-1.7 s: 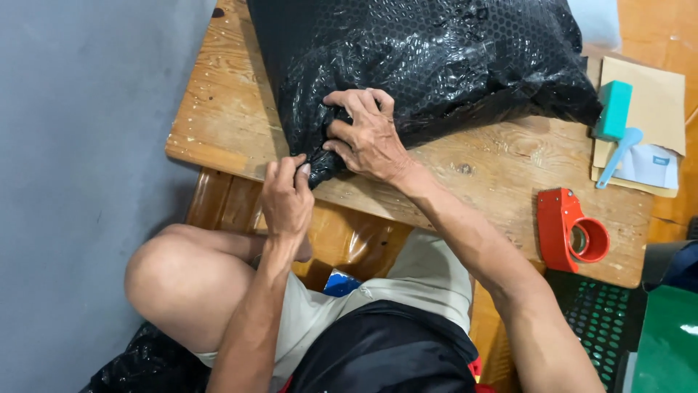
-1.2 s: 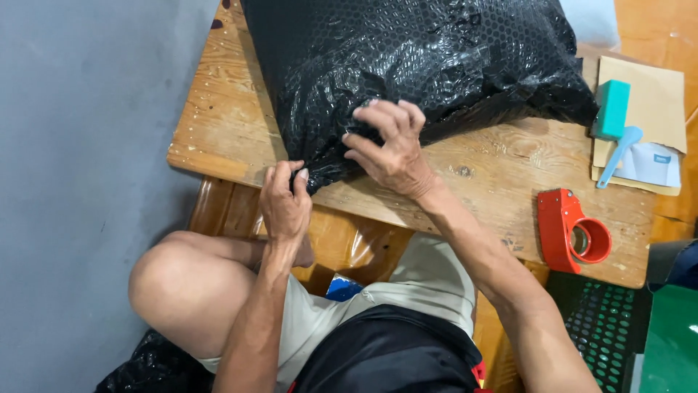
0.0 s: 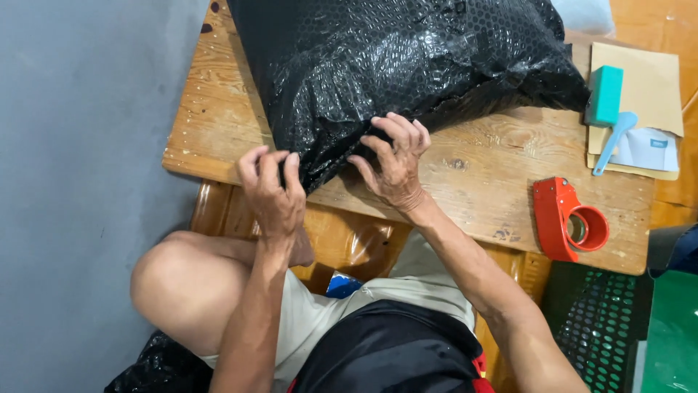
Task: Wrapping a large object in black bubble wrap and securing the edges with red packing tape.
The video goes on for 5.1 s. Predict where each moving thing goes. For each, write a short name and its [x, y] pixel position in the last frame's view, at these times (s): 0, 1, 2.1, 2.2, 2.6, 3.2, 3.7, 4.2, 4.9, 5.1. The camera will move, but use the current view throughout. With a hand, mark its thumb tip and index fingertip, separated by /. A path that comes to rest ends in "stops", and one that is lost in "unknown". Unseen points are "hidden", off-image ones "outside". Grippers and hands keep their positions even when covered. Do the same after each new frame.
black bubble-wrapped package: [390, 49] [398, 50] [409, 47] [409, 49] [407, 50] [408, 52] [414, 54] [407, 57] stops
left hand: [295, 155]/[289, 153] [363, 126]/[353, 110] [360, 117]/[363, 112] [359, 121]/[361, 115] [354, 124]/[360, 120] [355, 130]/[357, 125] [345, 145]/[340, 117] [316, 145]/[311, 130] [321, 139]/[330, 132] [347, 145]/[358, 141]
right hand: [346, 155]/[362, 139] [371, 154]/[360, 155] [372, 143]/[363, 143] [371, 142]/[362, 142] [375, 148]/[366, 144] [370, 153]/[361, 146] [372, 167]/[374, 148] [366, 164]/[354, 135] [358, 185]/[354, 132] [369, 200]/[375, 154]

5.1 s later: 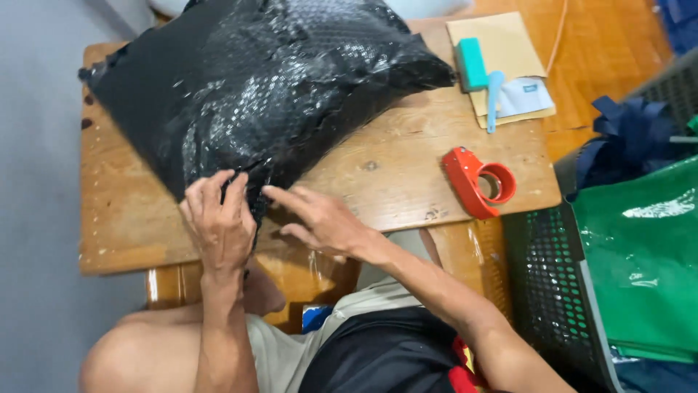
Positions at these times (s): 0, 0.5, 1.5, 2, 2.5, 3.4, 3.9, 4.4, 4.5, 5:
black bubble-wrapped package: [262, 87] [272, 92] [257, 122] stops
red tape dispenser: [477, 182] [482, 182] [384, 251] [378, 253] [379, 261] [381, 263] [380, 249] [395, 245] [394, 244] [429, 184]
left hand: [240, 187]/[247, 179] [263, 170]/[261, 161] [357, 210]/[347, 197] [354, 209]/[341, 197] [342, 201]/[328, 189] [342, 203]/[327, 187] [364, 217]/[340, 188] [398, 248]/[417, 229] [396, 250]/[416, 232] [394, 238]/[368, 197]
right hand: [284, 229]/[267, 186] [455, 198]/[482, 187] [381, 265]/[384, 257] [370, 280]/[379, 262] [374, 290]/[381, 272] [376, 294]/[379, 276] [372, 277]/[383, 267] [391, 253]/[400, 260] [391, 255]/[399, 261] [408, 203]/[441, 186]

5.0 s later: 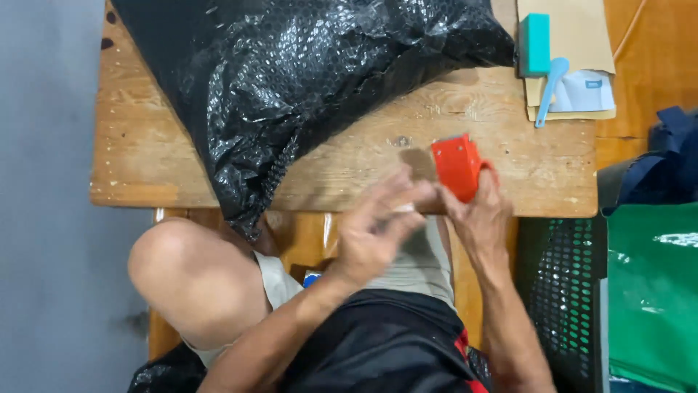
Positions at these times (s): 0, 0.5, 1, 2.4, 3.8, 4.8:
black bubble-wrapped package: [289, 68] [289, 68] [289, 68] [297, 34] [302, 32] [294, 29]
red tape dispenser: [460, 169] [470, 147] stops
piece of clear tape: [404, 203] [366, 183] [380, 179] [260, 134] [263, 132] [263, 127]
left hand: [423, 218]/[404, 170] [368, 184]/[352, 146] [304, 177]/[352, 139] [250, 144]/[227, 125] [263, 129]/[230, 135] [260, 131]/[226, 137]
right hand: [435, 186]/[474, 174] [443, 157]/[477, 141] [391, 174]/[383, 163] [275, 125]/[275, 118] [264, 127]/[274, 93] [259, 97]/[282, 69]

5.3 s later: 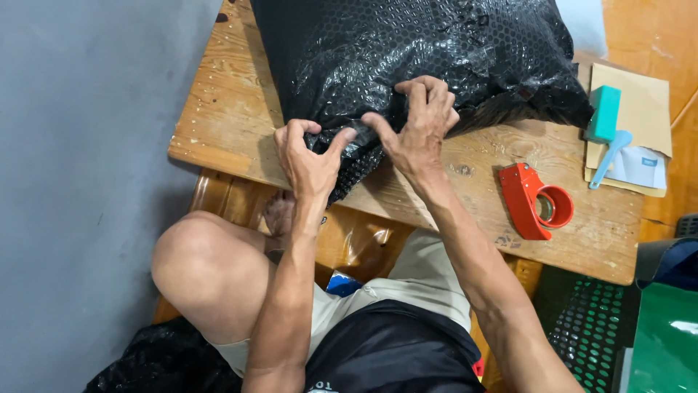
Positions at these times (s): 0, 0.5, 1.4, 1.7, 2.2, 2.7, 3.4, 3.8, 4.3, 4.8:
black bubble-wrapped package: [409, 57] [408, 58] [409, 59] [410, 60] [409, 60] [413, 62] [409, 60] [409, 65] [405, 71] [403, 70]
left hand: [354, 133]/[317, 132] [349, 149]/[317, 130] [337, 153]/[317, 127] [328, 156]/[315, 129] [330, 159]/[313, 130] [326, 139]/[316, 137] [342, 143]/[313, 136] stops
right hand: [358, 113]/[397, 90] [354, 132]/[392, 88] [359, 141]/[395, 87] [351, 118]/[396, 87] [365, 105]/[395, 88] [337, 140]/[387, 89] [375, 142]/[390, 100] [347, 131]/[388, 99] [361, 123]/[390, 104] [363, 138]/[389, 97]

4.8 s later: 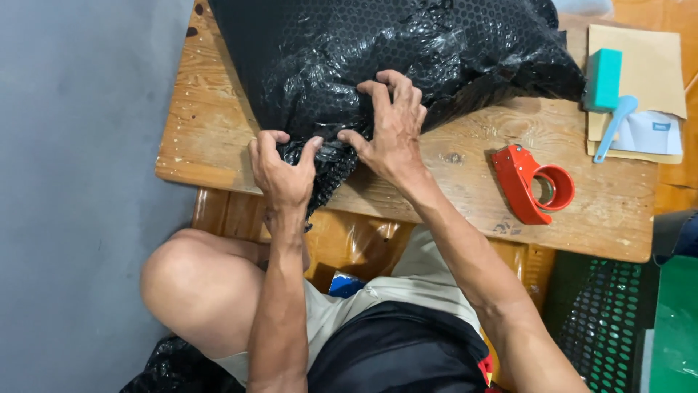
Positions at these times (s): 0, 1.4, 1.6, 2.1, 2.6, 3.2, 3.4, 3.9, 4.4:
black bubble-wrapped package: [373, 55] [375, 49] [376, 48] [383, 55] [366, 56] [386, 56] [380, 119] stops
red tape dispenser: [530, 186] [530, 186] [530, 186] [530, 186] [530, 172] [540, 191] [507, 230] [458, 256] [470, 252]
left hand: [317, 141]/[287, 139] [322, 147]/[289, 133] [334, 147]/[289, 132] [316, 156]/[292, 139] [311, 176]/[275, 149] [308, 174]/[262, 167] [380, 186]/[373, 167] [384, 183]/[405, 168] [446, 241]/[443, 207]
right hand: [342, 133]/[360, 86] [337, 140]/[359, 82] [355, 135]/[362, 81] [370, 114]/[380, 96] [495, 191]/[538, 172] [512, 202]/[528, 200] [491, 249]/[494, 237] [451, 281]/[453, 270] [485, 266]/[461, 260]

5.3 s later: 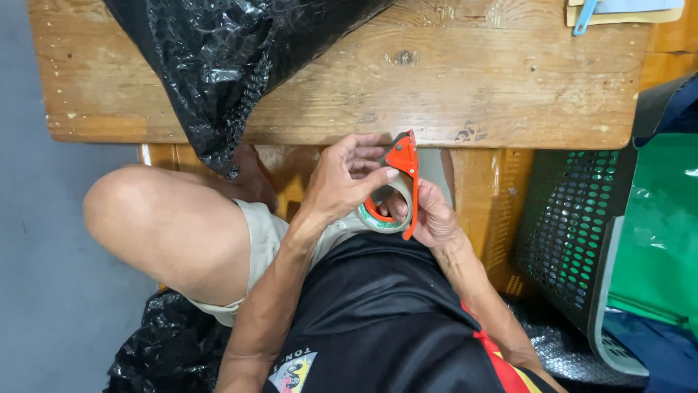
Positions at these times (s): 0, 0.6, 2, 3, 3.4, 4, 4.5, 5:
red tape dispenser: [395, 186] [400, 188] [397, 195] [375, 197] [379, 198] [381, 201] [384, 201] [388, 205]
left hand: [398, 176]/[382, 138] [394, 178]/[383, 141] [330, 132]/[358, 122] [361, 152]/[351, 123] [360, 153]/[349, 121] [364, 156]/[353, 123] [372, 161]/[361, 126] [378, 162]/[365, 124]
right hand: [426, 185]/[402, 191] [438, 186]/[407, 192] [391, 221]/[396, 205] [375, 230]/[387, 210] [375, 230]/[384, 209] [376, 234]/[386, 215] [378, 233]/[390, 216] [381, 235]/[395, 219]

